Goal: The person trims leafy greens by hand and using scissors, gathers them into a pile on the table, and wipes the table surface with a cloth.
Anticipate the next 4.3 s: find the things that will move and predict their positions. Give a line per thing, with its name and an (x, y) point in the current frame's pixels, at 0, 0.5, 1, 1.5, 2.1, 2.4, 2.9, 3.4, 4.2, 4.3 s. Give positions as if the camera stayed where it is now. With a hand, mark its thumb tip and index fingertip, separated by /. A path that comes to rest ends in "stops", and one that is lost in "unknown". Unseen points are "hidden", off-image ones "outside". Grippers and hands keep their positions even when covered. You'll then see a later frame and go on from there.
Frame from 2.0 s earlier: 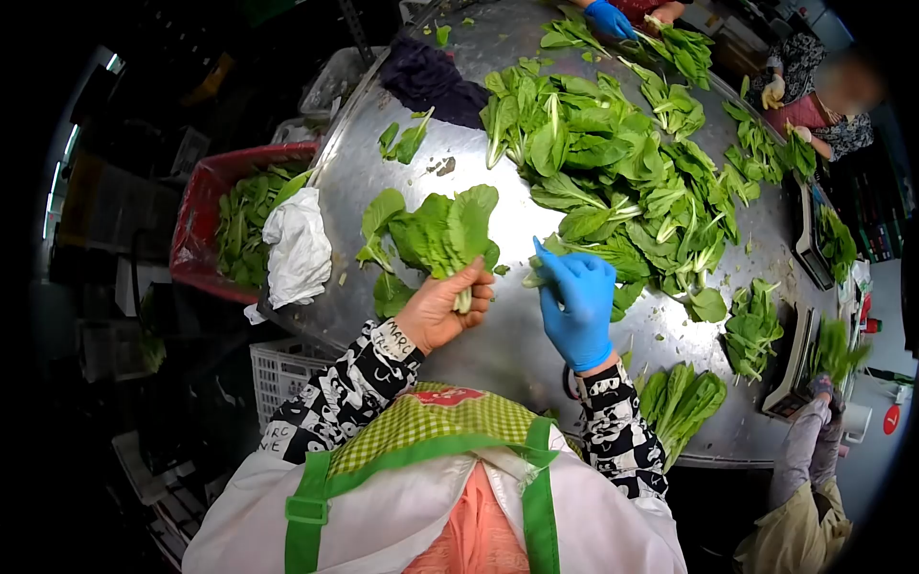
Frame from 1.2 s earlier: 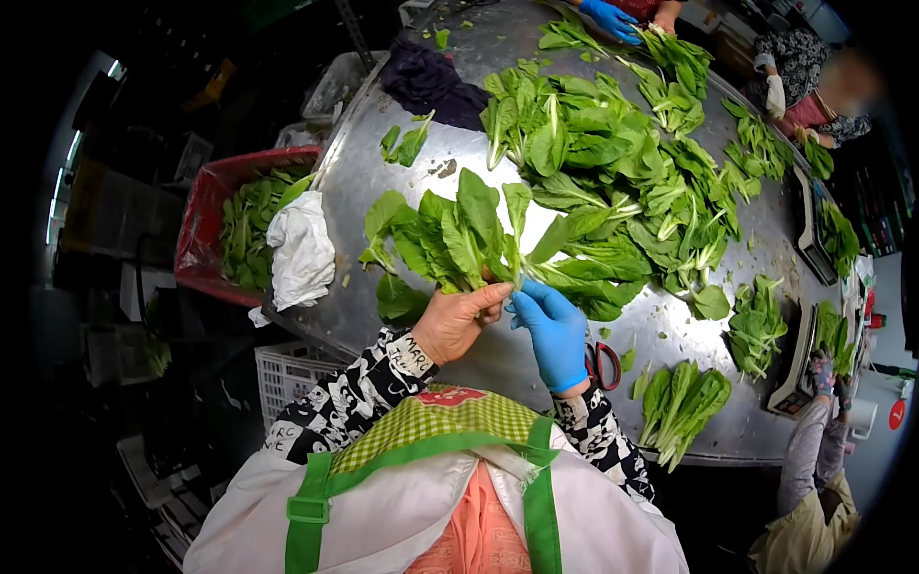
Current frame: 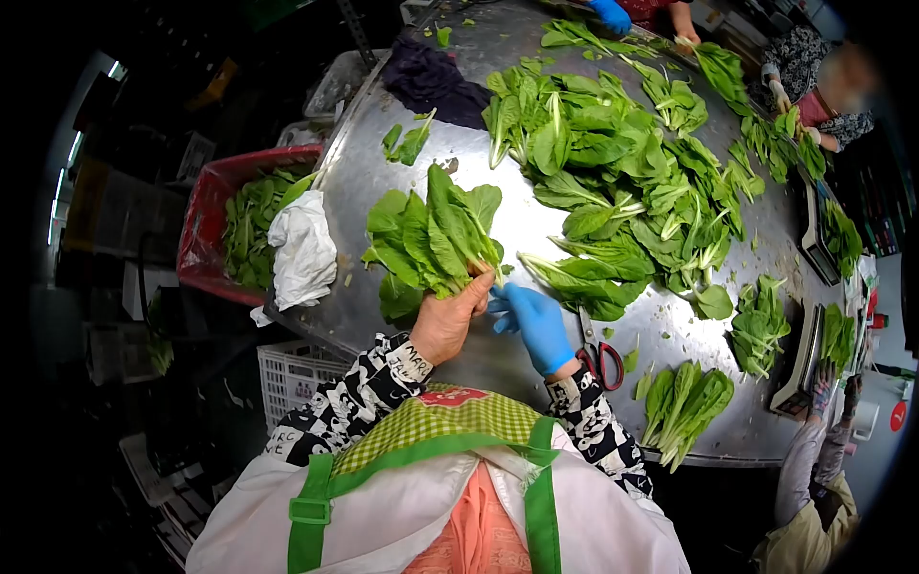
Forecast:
red-handled scissors: (596, 352) (596, 352) (596, 352) (596, 352) (596, 352) (596, 352) (596, 352) (596, 352) (588, 351) (561, 363)
large bunch of leafy greens: (439, 238) (416, 242) (424, 249) (446, 248) (431, 237) (426, 249) (434, 223) (415, 219) (393, 226) (396, 227)
left hand: (487, 276)/(487, 275) (472, 270)/(468, 276) (460, 262)/(472, 269) (492, 272)/(496, 278) (492, 275)/(486, 266) (492, 274)/(494, 263) (490, 278)/(481, 261) (462, 255)/(444, 248) (476, 240)/(470, 228) (479, 243)/(472, 235)
right hand: (509, 287)/(494, 297) (551, 268)/(533, 271) (546, 263)/(553, 234) (526, 292)/(524, 244) (517, 294)/(512, 281) (513, 292)/(508, 291) (506, 286)/(496, 290) (516, 325)/(534, 297) (584, 371)/(611, 336) (554, 363)/(567, 331)

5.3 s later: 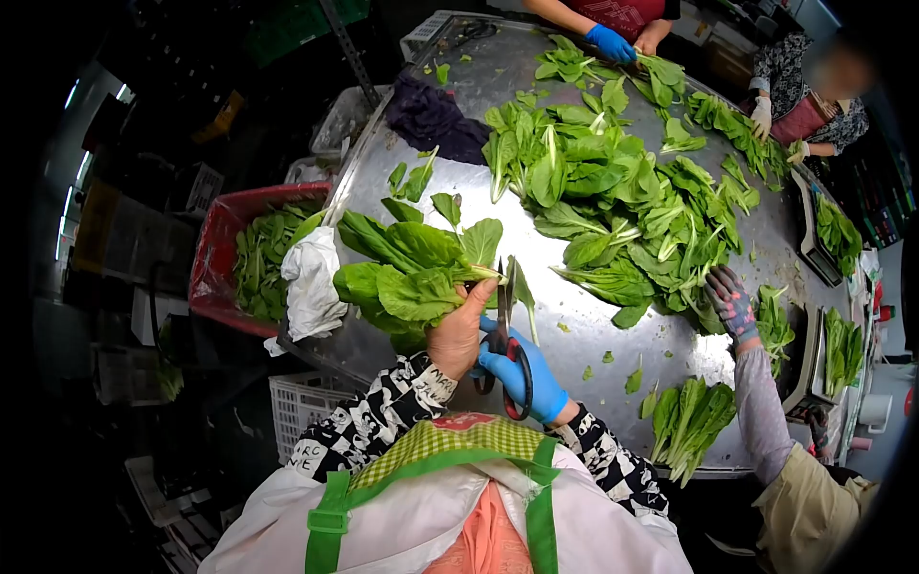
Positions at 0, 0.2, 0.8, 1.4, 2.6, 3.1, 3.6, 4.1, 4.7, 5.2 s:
red-handled scissors: (505, 339) (503, 340) (518, 346) (533, 353) stops
large bunch of leafy greens: (408, 270) (408, 269) (440, 257) (450, 260) (475, 275) (471, 252) (681, 345) (720, 410) (703, 420) (703, 420)
left hand: (490, 280)/(487, 271) (487, 279)/(480, 271) (485, 296)/(488, 283) (485, 306)/(492, 285) (500, 312)/(524, 319) (504, 312)/(510, 295) (575, 410)/(588, 377) (553, 391)/(557, 374) (533, 388)/(534, 370) (419, 330)/(414, 319)
right hand: (485, 355)/(478, 325) (485, 354)/(481, 331) (526, 351)/(537, 330) (517, 333)/(517, 324) (529, 309)/(529, 308) (510, 338)/(569, 282) (650, 369)/(676, 355) (701, 422)/(747, 414) (630, 360)/(631, 359) (514, 298)/(537, 293)

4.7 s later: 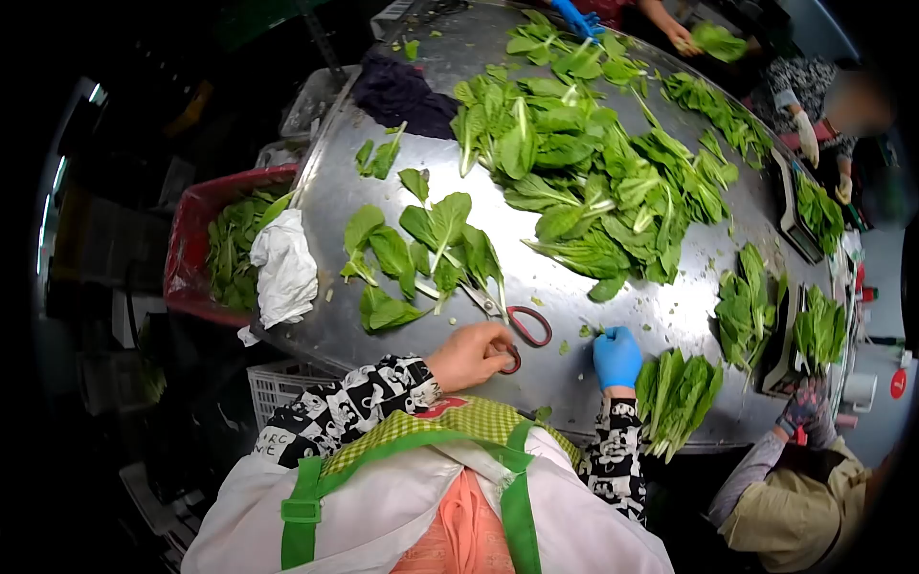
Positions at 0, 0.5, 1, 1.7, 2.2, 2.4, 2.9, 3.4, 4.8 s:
red-handled scissors: (508, 320) (508, 320) (508, 320) (508, 320) (495, 312) (487, 307) (458, 295) stops
handful of loose leaf scraps: (424, 254) (416, 248) (410, 220) (263, 189) hidden hidden hidden hidden hidden
dark green leaf: hidden hidden hidden hidden (350, 218) (414, 228) (429, 241) (440, 237) (441, 230)
left hand: (507, 365)/(508, 346) (389, 309)/(382, 298) (415, 238)/(377, 218) (260, 199)/(269, 200) (335, 233)/(333, 222) (400, 237)/(402, 224) (415, 260)/(418, 244) (437, 249)/(425, 239) (438, 246)/(435, 240)
right hand: (607, 334)/(609, 333) (484, 272)/(508, 266) (431, 228)/(438, 217) (446, 276)/(438, 241) (506, 332)/(516, 294) (486, 325)/(501, 290) (455, 314)/(471, 262) stops

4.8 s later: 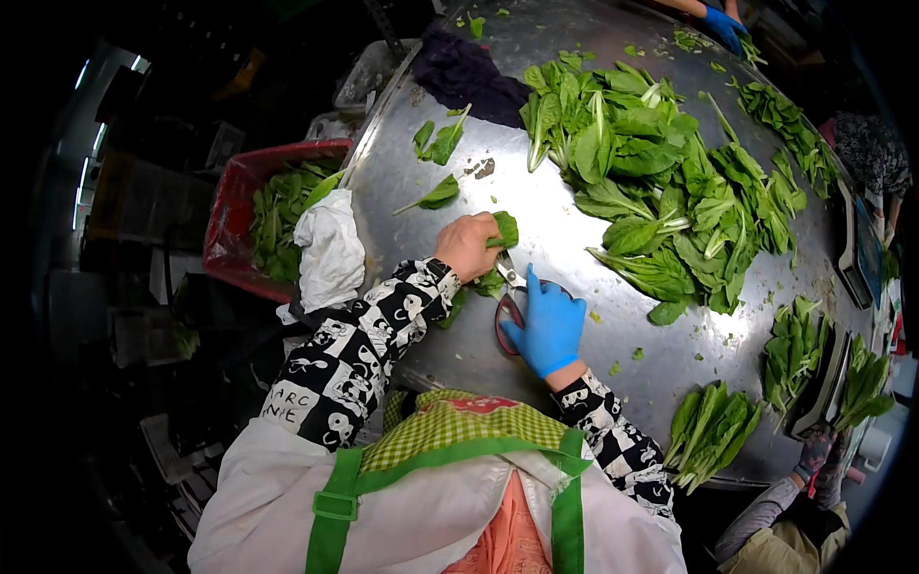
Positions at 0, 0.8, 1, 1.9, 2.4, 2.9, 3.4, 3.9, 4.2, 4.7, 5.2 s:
red-handled scissors: (511, 297) (508, 295) (508, 294) (510, 300) (515, 302) (546, 307) (565, 355) stops
small bunch of leafy greens: hidden hidden hidden hidden hidden hidden hidden hidden (563, 304) (518, 273) (456, 280)
left hand: (499, 246)/(496, 240) (500, 250)/(498, 243) (501, 246)/(499, 236) (489, 278)/(505, 258) (482, 256)/(495, 244) (472, 245)/(489, 230) (259, 206)/(220, 154) (507, 301)/(468, 241) (473, 262)/(478, 267) (371, 221)/(364, 213) (497, 275)/(519, 280)
right hand: (510, 320)/(534, 268) (509, 318)/(533, 265) (509, 317)/(533, 265) (511, 315)/(532, 268) (512, 314)/(533, 267) (539, 320)/(555, 287) (618, 326)/(624, 296) (597, 267)/(596, 238) (595, 288)/(626, 247) (555, 299)/(560, 270) (519, 320)/(530, 294)

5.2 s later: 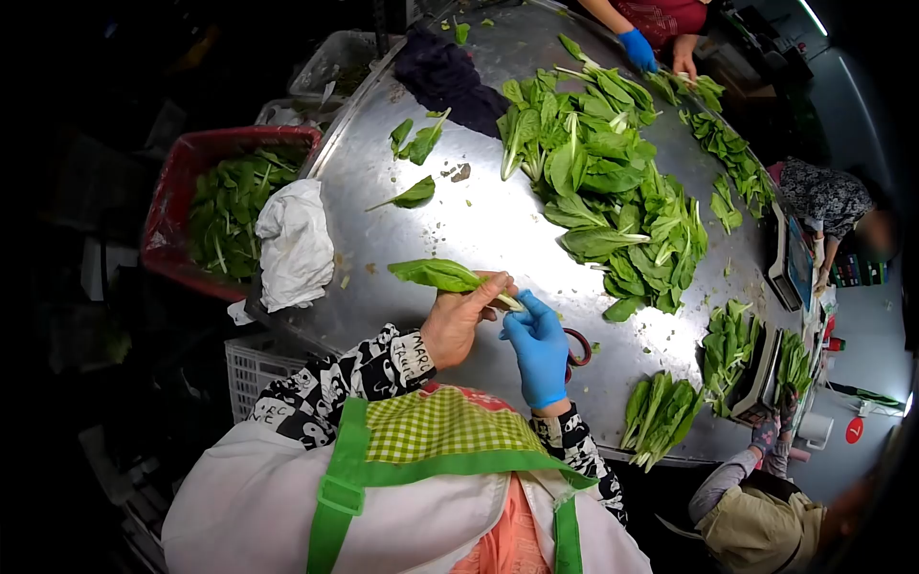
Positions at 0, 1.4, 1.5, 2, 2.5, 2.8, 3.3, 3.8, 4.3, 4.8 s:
small bunch of leafy greens: (451, 280) (472, 240) (477, 244) (491, 242) (477, 236) (477, 241) (462, 259) (475, 253) (473, 246) (432, 227)
left hand: (499, 276)/(511, 281) (505, 285)/(503, 281) (507, 291)/(506, 286) (510, 293)/(512, 288) (498, 283)/(500, 272) (492, 294)/(495, 289) (498, 281)/(509, 290) (515, 282)/(523, 275) (504, 276)/(509, 272) (478, 247)/(470, 248)
right hand: (513, 318)/(518, 294) (515, 315)/(506, 310) (513, 317)/(505, 311) (514, 318)/(506, 316) (529, 303)/(543, 293) (649, 247)/(652, 219) (629, 266)/(628, 244) (528, 285)/(527, 282) (511, 301)/(509, 297) (504, 292)/(519, 265)

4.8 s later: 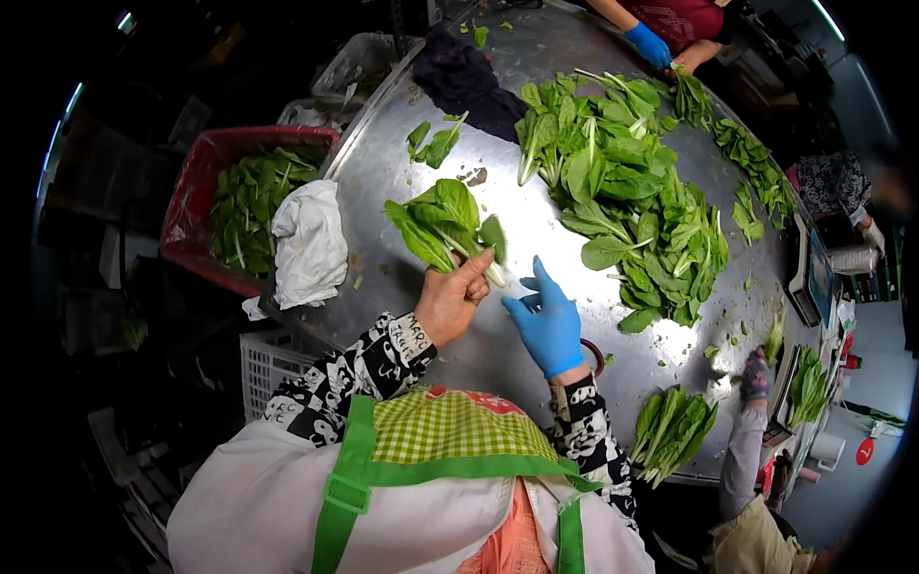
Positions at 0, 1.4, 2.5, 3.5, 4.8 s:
small bunch of leafy greens: (442, 230) (461, 241) (455, 258) (446, 229) (475, 227)
left hand: (488, 252)/(480, 252) (510, 284)/(517, 273) (510, 285)/(513, 279) (486, 257)/(488, 258) (487, 265)/(496, 255)
right hand: (514, 298)/(531, 271) (504, 307)/(502, 308) (535, 284)/(520, 286) (581, 260)/(585, 247) (514, 336)/(518, 312)

